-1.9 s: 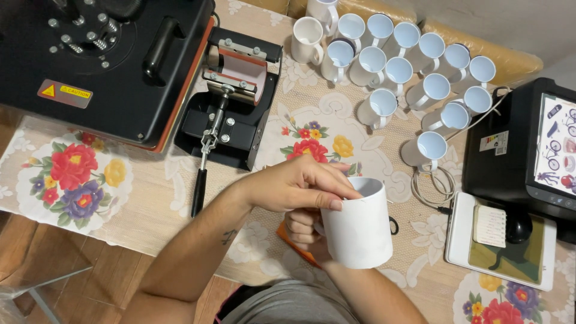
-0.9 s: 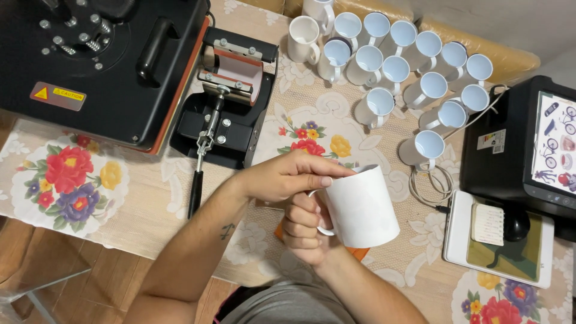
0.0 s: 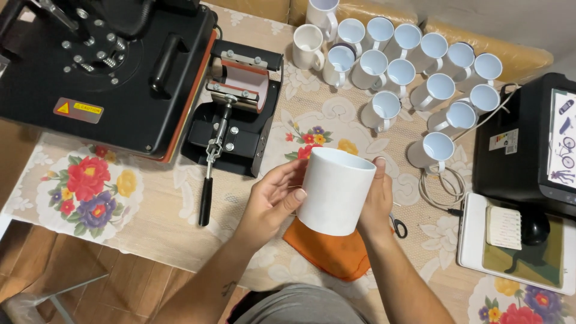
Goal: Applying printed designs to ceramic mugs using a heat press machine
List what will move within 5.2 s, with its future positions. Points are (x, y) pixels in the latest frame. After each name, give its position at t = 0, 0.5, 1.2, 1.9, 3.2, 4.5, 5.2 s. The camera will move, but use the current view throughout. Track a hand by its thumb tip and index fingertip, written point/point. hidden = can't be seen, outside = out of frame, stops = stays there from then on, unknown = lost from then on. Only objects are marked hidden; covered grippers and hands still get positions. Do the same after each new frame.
white mug wrapped in transfer paper: (335, 191) (328, 190) (317, 187) (313, 192) (308, 202) (315, 201) (315, 189)
dark brown protective sheet: (293, 184) (293, 184) (288, 192) (295, 185) (328, 171) (330, 207) (314, 199)
tan protective sheet: hidden hidden (272, 193) (272, 193) (307, 219) (304, 217) (269, 195)
left hand: (302, 195)/(300, 160) (307, 192)/(317, 164) (283, 188)/(266, 176) (292, 180)/(287, 179) (305, 216)/(314, 180) (302, 218)/(311, 181) (319, 204)/(302, 155)
right hand: (380, 160)/(359, 187) (383, 165)/(367, 193) (336, 171)/(333, 188) (329, 175)/(330, 193) (316, 210)/(330, 209) (339, 212)/(345, 193) (335, 204)/(343, 190)

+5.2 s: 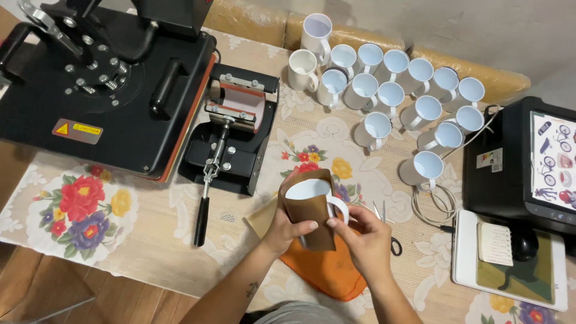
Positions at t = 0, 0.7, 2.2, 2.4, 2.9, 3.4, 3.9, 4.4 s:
white mug wrapped in transfer paper: (311, 209) (313, 213) (314, 206) (298, 205) (300, 204) (297, 201) (301, 224) (305, 251)
dark brown protective sheet: (311, 221) (326, 209) (314, 213) (297, 209) (305, 212) (294, 178) (302, 192) (304, 286)
tan protective sheet: (264, 219) (264, 219) (274, 219) (271, 221) (292, 208) (297, 207) (309, 192) (318, 214)
left hand: (314, 224)/(298, 175) (297, 202)/(321, 196) (259, 220)/(242, 223) (263, 225)/(256, 234) (262, 209)/(273, 208) (295, 203)/(284, 184) (306, 257)/(301, 189) (311, 287)/(299, 212)
right hand: (330, 223)/(337, 209) (331, 244)/(329, 237) (324, 212)/(332, 204) (314, 209)/(319, 203) (309, 206)/(315, 203) (311, 206)/(318, 200) (325, 240)/(333, 229) (335, 253)/(345, 248)

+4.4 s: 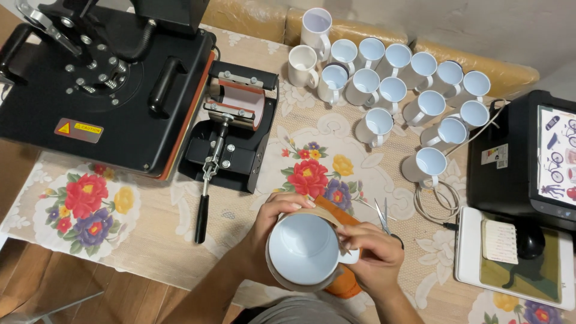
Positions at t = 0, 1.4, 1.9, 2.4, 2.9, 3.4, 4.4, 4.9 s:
white mug wrapped in transfer paper: (303, 250) (276, 211) (248, 216) (204, 180) (168, 168) (265, 130) (286, 120) (276, 114)
dark brown protective sheet: (301, 285) (263, 239) (233, 249) (151, 198) (115, 114) (241, 123) (265, 114) (252, 107)
tan protective sheet: (315, 213) (270, 240) (245, 244) (188, 205) (142, 186) (257, 142) (280, 128) (273, 121)
black-handled mug press lever: (202, 219) (202, 219) (202, 219) (202, 219) (202, 219) (203, 211) (223, 228) (223, 228)
left hand: (308, 286)/(296, 211) (275, 245)/(265, 184) (256, 251)/(238, 195) (189, 207)/(182, 152) (113, 189)/(142, 125) (200, 205)/(196, 181) (213, 228)/(223, 227) (212, 227)/(223, 227)
right hand: (335, 252)/(345, 247) (293, 239)/(304, 228) (273, 239)/(286, 228) (234, 210)/(243, 196) (202, 197)/(218, 187) (276, 151)/(287, 137) (292, 125)/(297, 119) (278, 119)/(285, 113)

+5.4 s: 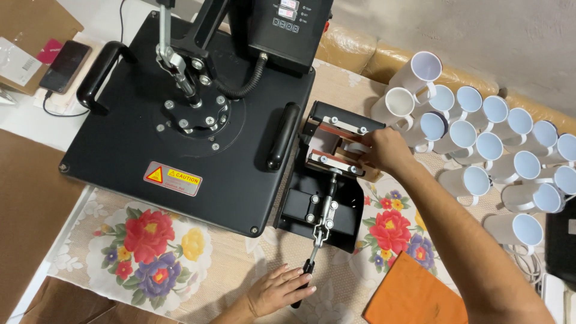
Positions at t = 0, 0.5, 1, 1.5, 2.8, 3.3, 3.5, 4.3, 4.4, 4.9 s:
white mug wrapped in transfer paper: (355, 154) (337, 148) (336, 147) (341, 146) stops
dark brown protective sheet: (350, 157) (330, 150) (331, 150) (348, 134) (348, 134) (348, 134) (348, 134) hidden hidden hidden
tan protective sheet: (363, 167) (336, 156) (333, 153) hidden hidden hidden hidden hidden hidden hidden
black-handled mug press lever: (302, 283) (302, 285) (310, 303) (343, 237) (352, 182) stops
orange cloth: (414, 294) (414, 294) (414, 294) (414, 294) (414, 294) (414, 294) (414, 294) (428, 316) (420, 308) (406, 302)
left hand: (294, 283)/(313, 289) (293, 286)/(313, 289) (305, 305)/(321, 296) (355, 258)/(345, 234) (305, 103)/(294, 91) (307, 71)/(299, 68) (307, 67)/(299, 66) outside/(348, 302) (341, 319)/(338, 296) (371, 302)/(366, 300)
right hand: (367, 160)/(369, 152) (340, 148)/(348, 148) (345, 147)/(346, 145) (351, 138)/(355, 127) (362, 157)/(350, 154) (364, 159)/(352, 155) (364, 158)/(352, 155) (408, 269)/(430, 253) (423, 280)/(443, 266) (470, 292)/(477, 279)

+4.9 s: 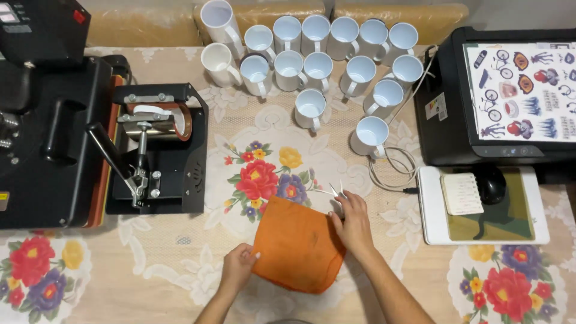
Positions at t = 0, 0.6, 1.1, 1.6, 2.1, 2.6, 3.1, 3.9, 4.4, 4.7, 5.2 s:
orange cloth: (298, 245) (289, 251) (293, 255) stops
white mug wrapped in transfer paper: (370, 136) (368, 139) (368, 147) (325, 189) (317, 199) (306, 189) (309, 224) (309, 205) (298, 210) (301, 223) (295, 221)
left hand: (257, 256)/(253, 256) (241, 260)/(239, 262) (264, 216)/(258, 212) (308, 186)/(305, 164) (302, 200)/(299, 164) (311, 220)/(291, 158) (278, 212)/(312, 201) (298, 209)/(298, 177) (288, 202)/(297, 177) (289, 208)/(302, 187) (284, 206)/(300, 191)
right hand: (332, 214)/(336, 199) (363, 149)/(376, 141) (383, 151)/(378, 157) (357, 174)/(347, 184) (351, 182)/(338, 189) (342, 209)/(334, 210) (335, 225)/(342, 172) (330, 229)/(336, 221) (320, 231)/(328, 210) (294, 272)/(309, 206) (285, 262)/(311, 214)

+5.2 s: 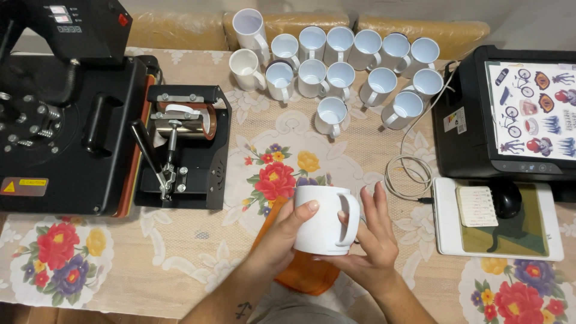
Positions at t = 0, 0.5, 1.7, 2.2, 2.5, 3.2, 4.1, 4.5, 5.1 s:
white mug wrapped in transfer paper: (322, 220) (328, 222) (361, 166) (378, 155) stops
white mug wrapped in transfer paper: (425, 86) (425, 86) (425, 86) (425, 86) (425, 86) (413, 88) (406, 142) (395, 197) (373, 217)
left hand: (317, 204)/(329, 191) (321, 204)/(330, 193) (316, 203)/(303, 178) (298, 206)/(289, 187) (296, 205)/(289, 187) (294, 207)/(286, 188) (296, 207)/(289, 188) (316, 197)/(333, 178) (367, 264)/(332, 196)
right hand: (312, 258)/(343, 213) (315, 259)/(342, 226) (374, 179)/(366, 193) (381, 171)/(370, 178) (379, 163)/(376, 171) (410, 81)/(423, 78) (445, 160)/(438, 147) (446, 206)/(430, 201) (422, 222)/(405, 217)

